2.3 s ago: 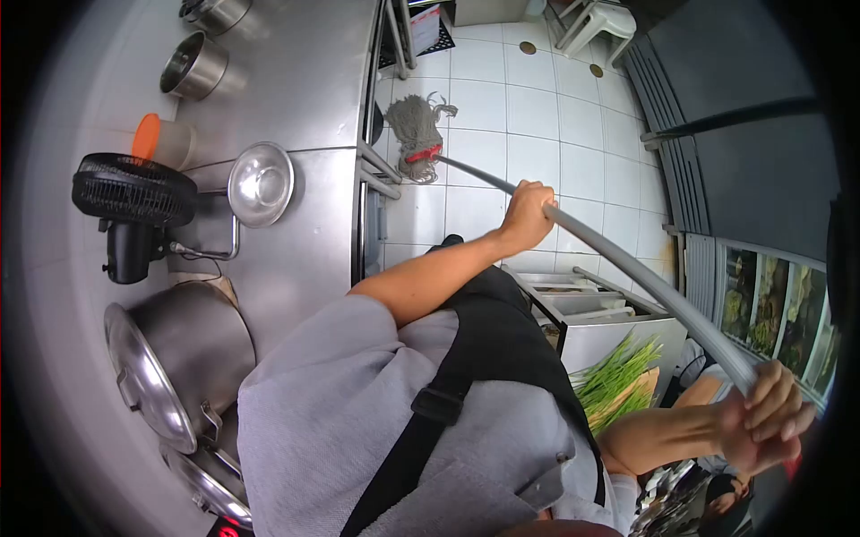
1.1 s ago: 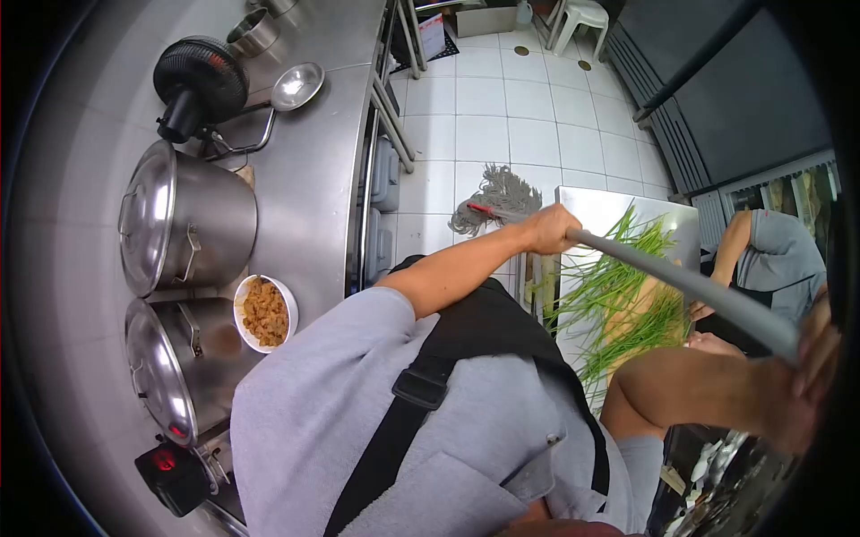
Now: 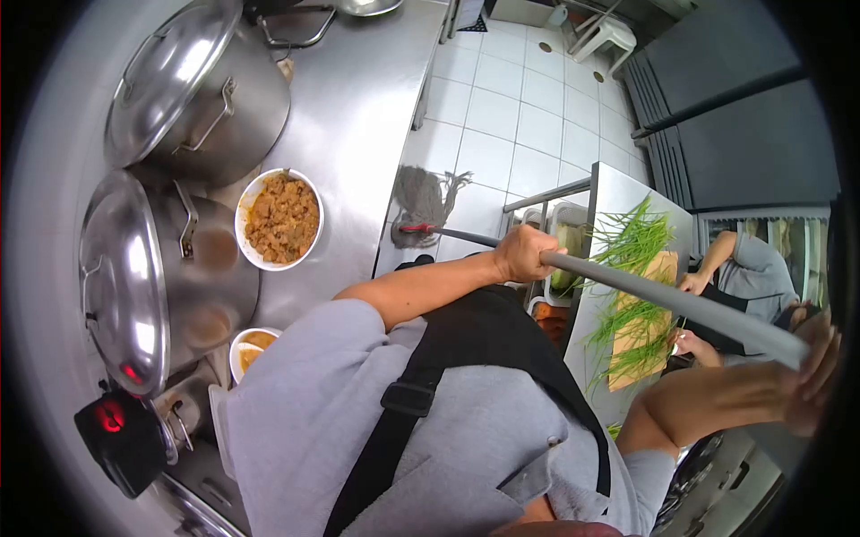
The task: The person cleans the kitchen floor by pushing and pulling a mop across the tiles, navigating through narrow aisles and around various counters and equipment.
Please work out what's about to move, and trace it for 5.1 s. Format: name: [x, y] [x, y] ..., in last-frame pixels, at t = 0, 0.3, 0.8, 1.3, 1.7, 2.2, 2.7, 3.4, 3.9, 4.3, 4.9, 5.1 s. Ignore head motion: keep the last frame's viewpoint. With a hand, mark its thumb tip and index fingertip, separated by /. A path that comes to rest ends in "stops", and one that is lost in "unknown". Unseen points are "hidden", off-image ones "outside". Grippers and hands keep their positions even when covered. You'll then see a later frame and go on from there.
string mop with gray handle and red fittings: [554, 259] [547, 237] [547, 256] [531, 492] [548, 450] [487, 353] outside [490, 461] outside outside [466, 495] outside
left hand: [564, 255]/[539, 258] [555, 240]/[540, 238] [532, 244]/[531, 232] [509, 457]/[507, 447] [542, 405]/[533, 394] [498, 293]/[483, 292] [482, 476]/[462, 474] [482, 392]/[495, 375] [482, 513]/[478, 502] [512, 512]/[514, 507] [478, 423]/[480, 409] [472, 490]/[470, 479]

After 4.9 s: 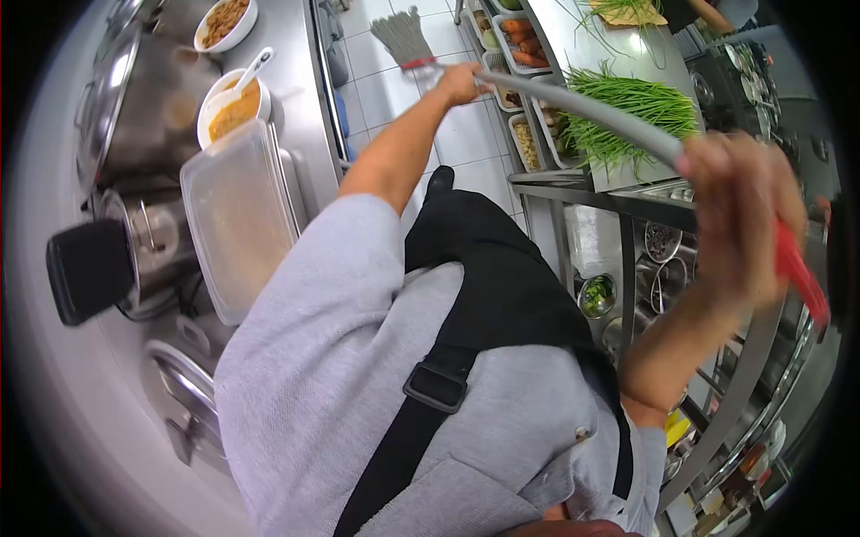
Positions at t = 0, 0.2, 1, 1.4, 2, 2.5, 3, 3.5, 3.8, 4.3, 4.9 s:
string mop with gray handle and red fittings: [486, 77] [560, 220] [574, 285] [485, 197] [598, 386] [585, 263] [554, 287] [588, 468] [588, 489] [566, 493] [542, 490]
left hand: [492, 92]/[482, 77] [550, 198]/[538, 185] [545, 189]/[542, 183] [481, 157]/[467, 144] [550, 315]/[542, 305] [505, 149]/[486, 143] [510, 226]/[502, 200] [570, 424]/[566, 415] [578, 449]/[577, 439] [572, 388]/[568, 376] [546, 414]/[534, 400]

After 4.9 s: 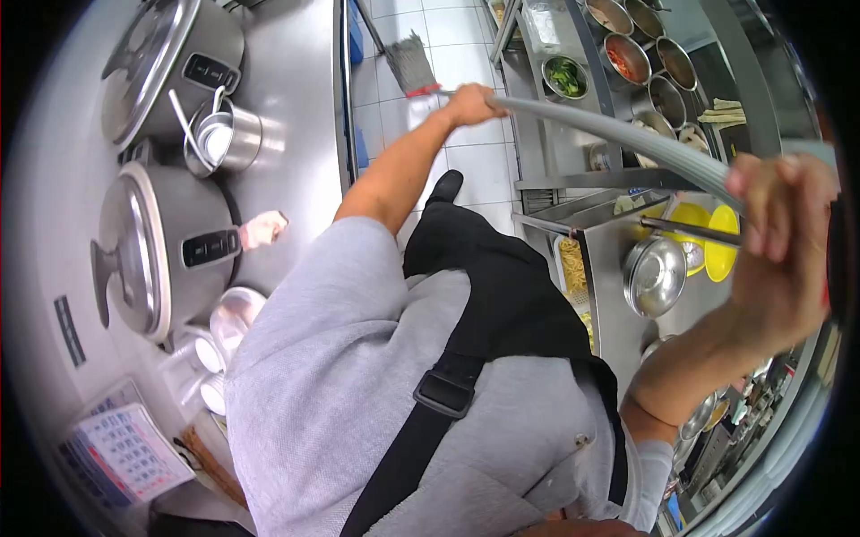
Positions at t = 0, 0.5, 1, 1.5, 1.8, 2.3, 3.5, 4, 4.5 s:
string mop with gray handle and red fittings: [500, 102] [599, 400] [568, 323] [499, 258] [538, 389] [547, 317] [602, 462] [591, 502] [587, 466]
left hand: [508, 117]/[491, 109] [577, 342]/[564, 328] [542, 235]/[534, 222] [506, 226]/[489, 205] [549, 335]/[535, 319] [561, 242]/[546, 219] [574, 405]/[570, 391] [577, 477]/[577, 465] [576, 396]/[583, 385]

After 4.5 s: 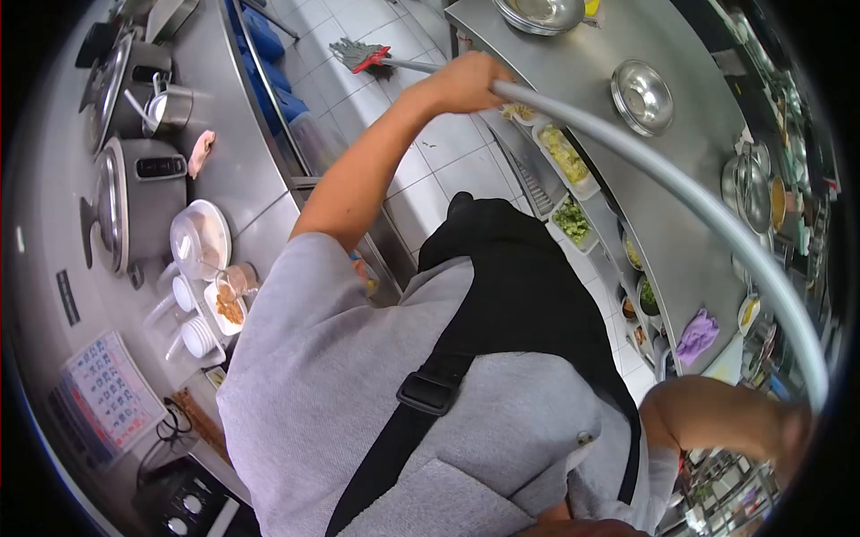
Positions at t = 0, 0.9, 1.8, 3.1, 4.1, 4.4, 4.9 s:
string mop with gray handle and red fittings: [505, 89] [675, 374] [662, 277] hidden [670, 486] [670, 492] [644, 502]
left hand: [502, 108]/[503, 94] [646, 316]/[639, 309] [532, 182]/[520, 163] unknown

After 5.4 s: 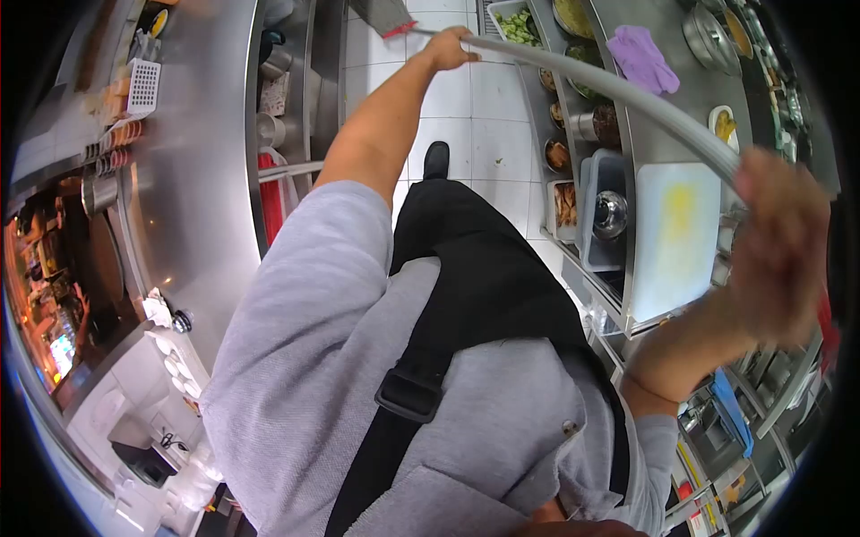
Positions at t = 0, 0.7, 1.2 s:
string mop with gray handle and red fittings: [473, 40] [616, 364] [584, 139]
left hand: [483, 59]/[473, 46] [598, 314]/[585, 302] [581, 126]/[569, 110]

